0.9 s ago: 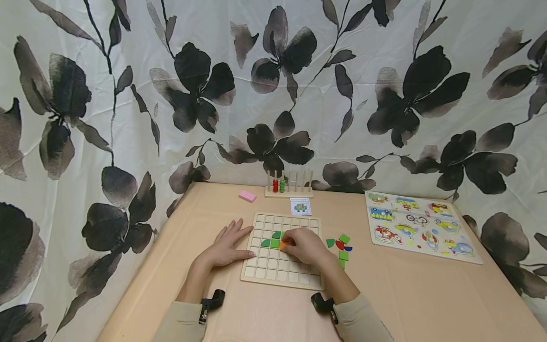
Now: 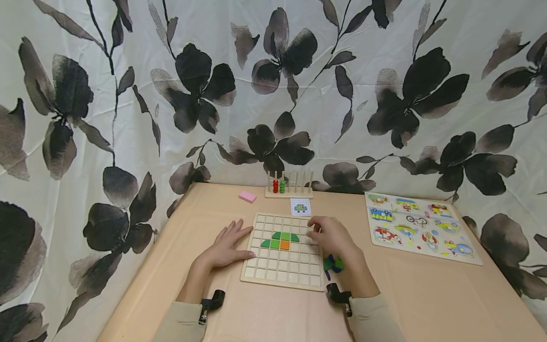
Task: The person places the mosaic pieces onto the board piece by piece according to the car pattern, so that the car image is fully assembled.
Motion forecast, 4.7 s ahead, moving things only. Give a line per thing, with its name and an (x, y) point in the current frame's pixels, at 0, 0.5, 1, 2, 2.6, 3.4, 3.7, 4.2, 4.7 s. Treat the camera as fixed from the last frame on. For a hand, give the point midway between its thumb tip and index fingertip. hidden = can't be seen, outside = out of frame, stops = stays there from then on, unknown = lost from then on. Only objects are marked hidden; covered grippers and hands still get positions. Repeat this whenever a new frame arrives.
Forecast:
red quarter-circle tile: hidden hidden (338, 242) (340, 244) (328, 222) (305, 236) (303, 235) (301, 236) (297, 240)
right hand: (305, 233) (332, 242) (334, 244) (339, 248) (321, 227) (303, 237) (299, 237) (298, 237) (292, 244)

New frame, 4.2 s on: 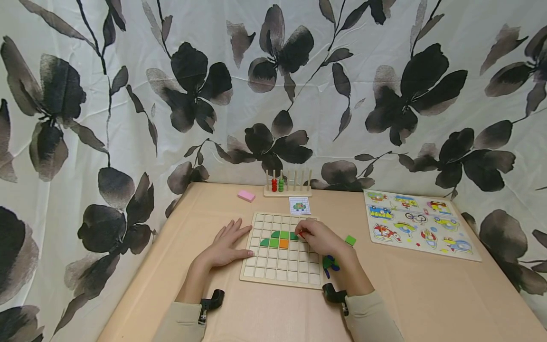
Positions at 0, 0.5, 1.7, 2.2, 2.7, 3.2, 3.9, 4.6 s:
red quarter-circle tile: (300, 235) (296, 238) (293, 244) stops
right hand: (296, 236) (291, 243) (294, 243) (315, 235) (320, 237) (319, 237) (327, 241) (322, 242)

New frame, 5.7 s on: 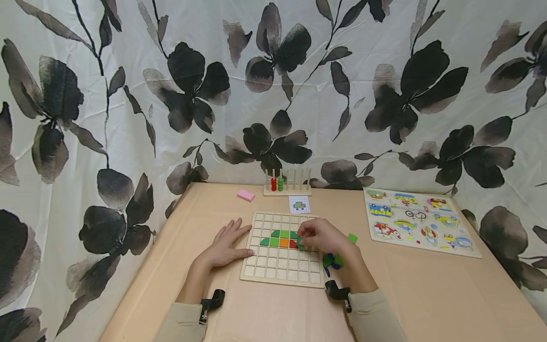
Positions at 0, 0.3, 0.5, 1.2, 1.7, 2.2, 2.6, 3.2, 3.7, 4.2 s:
right hand: (298, 243) (297, 245) (296, 245) (297, 247) (297, 243) (299, 241) (299, 244) (300, 240) (314, 249) (328, 252)

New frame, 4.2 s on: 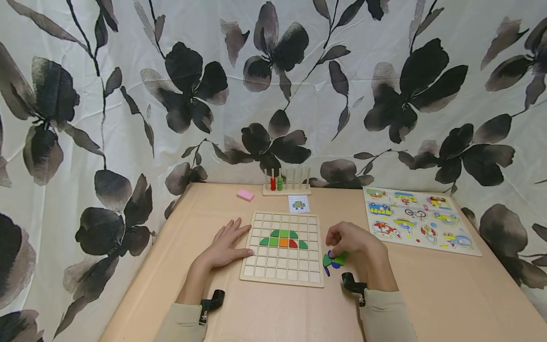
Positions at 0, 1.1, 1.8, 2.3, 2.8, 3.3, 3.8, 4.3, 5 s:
dark green quarter-circle tile: (326, 260) (326, 260) (326, 260) (326, 260) (326, 257) (326, 256) (326, 238) (324, 211) (304, 215)
right hand: (328, 251) (347, 242) (332, 254) (325, 260) (325, 257) (326, 255) (327, 241) (321, 212) (300, 218)

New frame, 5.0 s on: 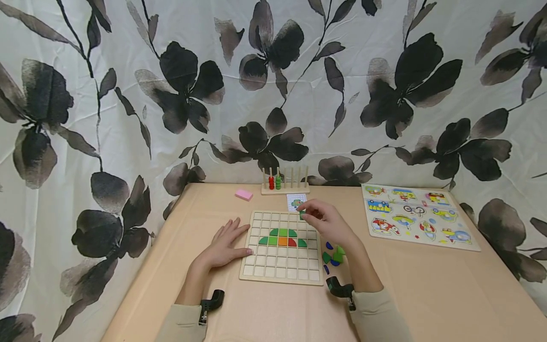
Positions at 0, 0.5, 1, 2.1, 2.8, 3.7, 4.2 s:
dark green quarter-circle tile: (303, 213) (293, 226) (271, 244) (265, 246) stops
right hand: (298, 216) (287, 230) (268, 247) (262, 247) (259, 247) stops

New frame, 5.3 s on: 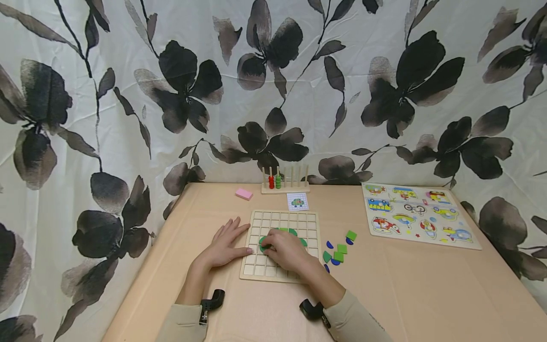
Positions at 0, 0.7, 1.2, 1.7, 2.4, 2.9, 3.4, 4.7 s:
light green square tile: (351, 235) (351, 235) (351, 235) (351, 235) (351, 235) (351, 235) (350, 235) (316, 222)
right hand: (259, 251) (260, 250) (288, 230) (318, 228) (345, 230) (349, 237) (348, 238) (314, 221)

